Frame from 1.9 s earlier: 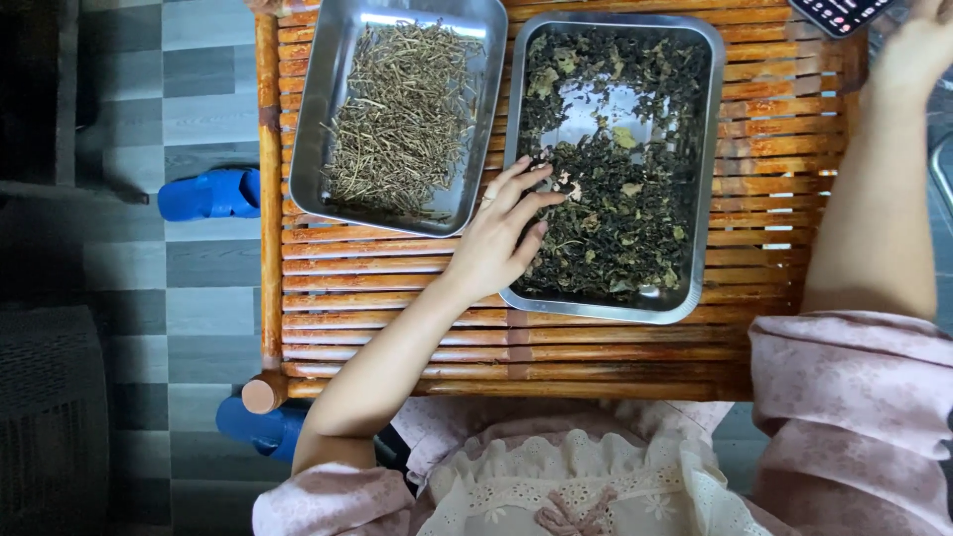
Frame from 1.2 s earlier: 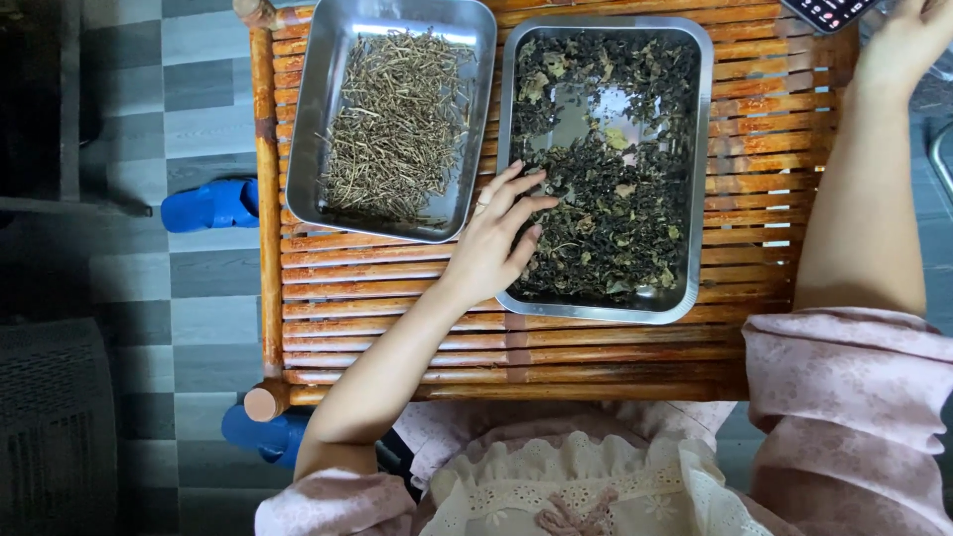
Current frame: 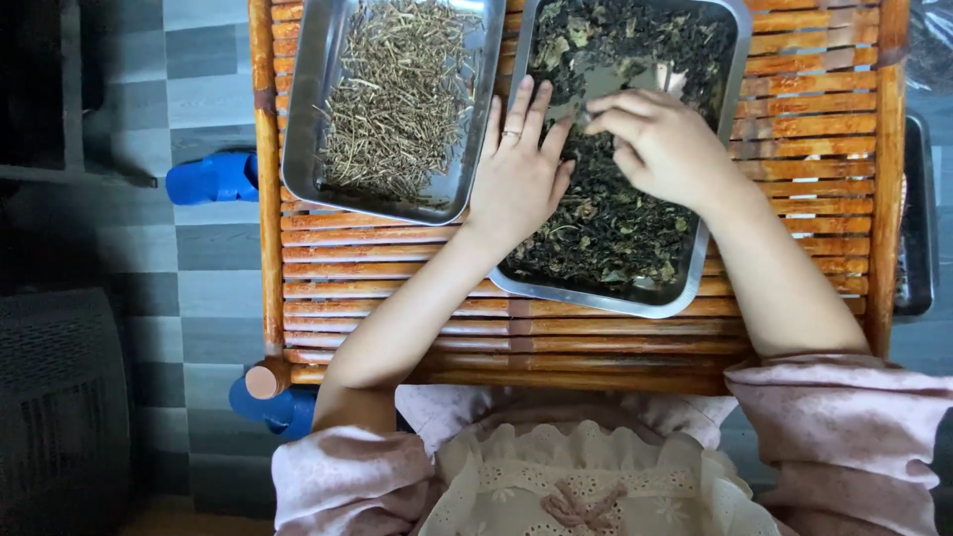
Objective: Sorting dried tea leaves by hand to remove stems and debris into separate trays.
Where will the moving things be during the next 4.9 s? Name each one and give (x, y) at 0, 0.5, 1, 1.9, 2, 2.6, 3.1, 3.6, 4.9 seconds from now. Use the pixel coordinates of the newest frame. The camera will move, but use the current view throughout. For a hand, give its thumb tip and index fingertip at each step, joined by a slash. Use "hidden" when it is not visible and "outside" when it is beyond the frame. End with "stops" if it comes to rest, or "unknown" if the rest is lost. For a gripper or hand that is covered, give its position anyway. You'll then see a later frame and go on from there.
steel tray of dried tea leaves: (619, 152) (593, 162) stops
left hand: (575, 161)/(568, 117) (576, 188)/(566, 142) (572, 194)/(561, 149) (560, 167)/(561, 139) (558, 158)/(557, 131) (554, 169)/(563, 141) (556, 185)/(552, 147) (556, 177)/(559, 141) (551, 198)/(557, 164)
right hand: (614, 143)/(588, 133) (585, 125)/(568, 79) (587, 124)/(570, 105) (327, 285)/(196, 233) (157, 330)/outside (484, 134)/(435, 68) (660, 93)/(685, 22) (760, 101)/(792, 48) (808, 199)/(822, 172)

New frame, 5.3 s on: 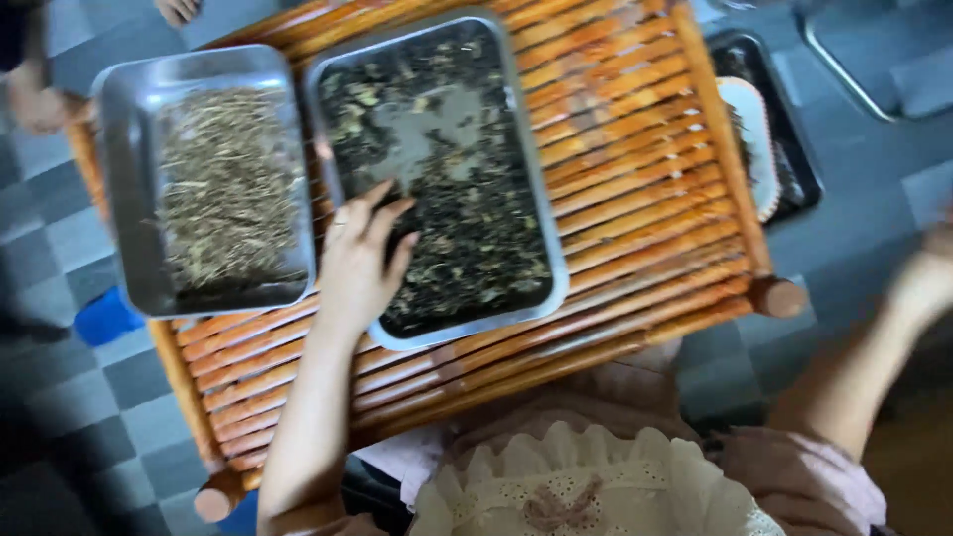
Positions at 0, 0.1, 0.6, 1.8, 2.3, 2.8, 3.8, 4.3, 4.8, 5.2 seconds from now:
green folding table with metal legs: (849, 74) (849, 74) (849, 74) (849, 74) (849, 74) (849, 74) (849, 74) (849, 74) outside outside
left hand: (413, 239)/(412, 205) (414, 237)/(413, 202) (417, 228)/(416, 195) (424, 235)/(415, 202) (424, 238)/(418, 207) (413, 241)/(409, 207) (357, 322)/(343, 280) (372, 288)/(361, 254) (438, 213)/(425, 188) (439, 224)/(431, 190)
right hand: (909, 213)/(895, 213) (819, 236)/(807, 236) (737, 294)/(745, 291) (800, 145)/(811, 119) unknown

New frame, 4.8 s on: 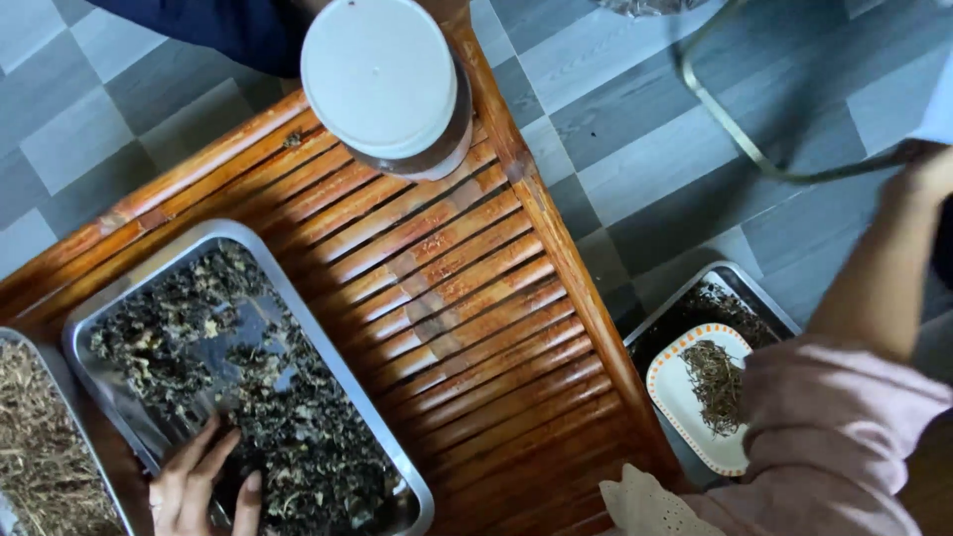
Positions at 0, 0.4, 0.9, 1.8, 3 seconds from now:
green folding table with metal legs: (804, 119) (788, 73) (806, 33) outside outside
right hand: outside (834, 183)/(799, 196) (625, 36)/(603, 67) (461, 16)/outside outside

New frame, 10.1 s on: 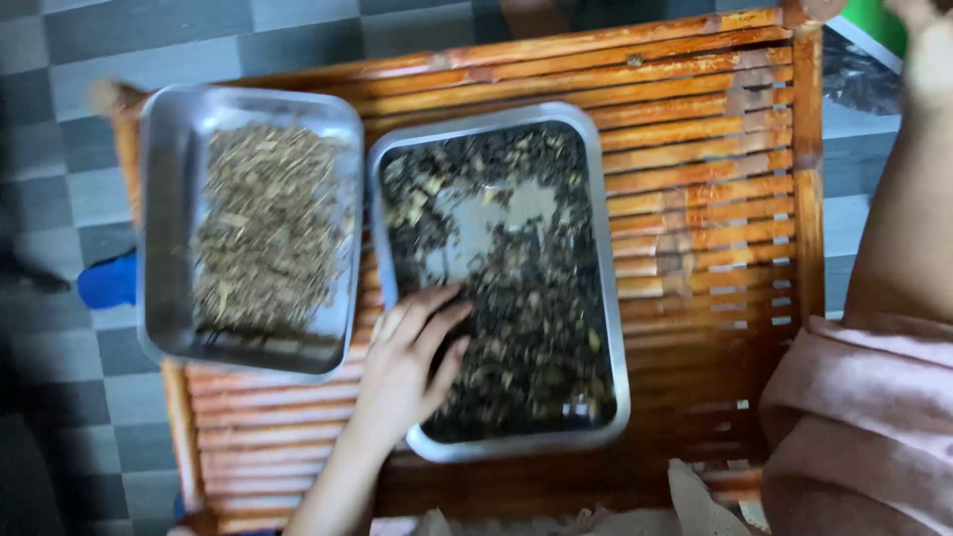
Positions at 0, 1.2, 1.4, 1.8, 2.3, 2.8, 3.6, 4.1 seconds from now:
left hand: (463, 341)/(467, 306) (493, 381)/(490, 334) (461, 265)/(458, 231) (475, 253)/(472, 219) (457, 257)/(470, 241) (464, 266)/(466, 245) (469, 266)/(457, 266) (472, 278)/(458, 286)
right hand: outside (617, 200)/(621, 180) (568, 231)/(571, 200) (509, 236)/(495, 181) (509, 239)/(504, 228) (487, 218)/(465, 172) (495, 211)/(478, 192) (468, 214)/(464, 198)

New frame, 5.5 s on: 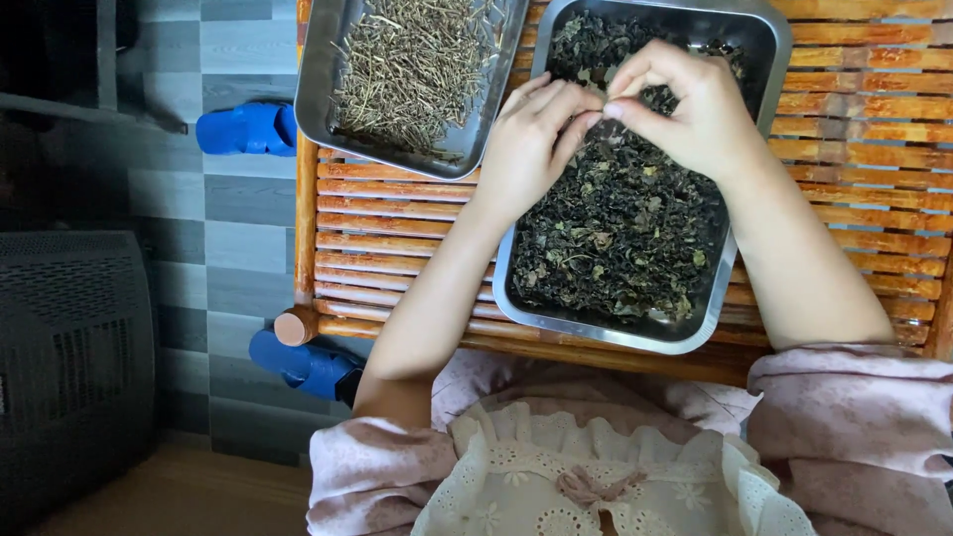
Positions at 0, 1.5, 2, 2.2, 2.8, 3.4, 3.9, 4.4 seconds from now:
left hand: (598, 116)/(597, 109) (607, 140)/(600, 139) (588, 126)/(599, 103) (601, 147)/(610, 129) (610, 169)/(614, 147) (603, 167)/(604, 119) (606, 167)/(610, 123) (599, 162)/(606, 128)
right hand: (607, 105)/(613, 94) (616, 109)/(563, 57) (756, 70)/(729, 63) (734, 81)/(722, 61) (686, 133)/(669, 122) (608, 86)/(597, 81) (582, 56)/(584, 50) (573, 66)/(567, 47)

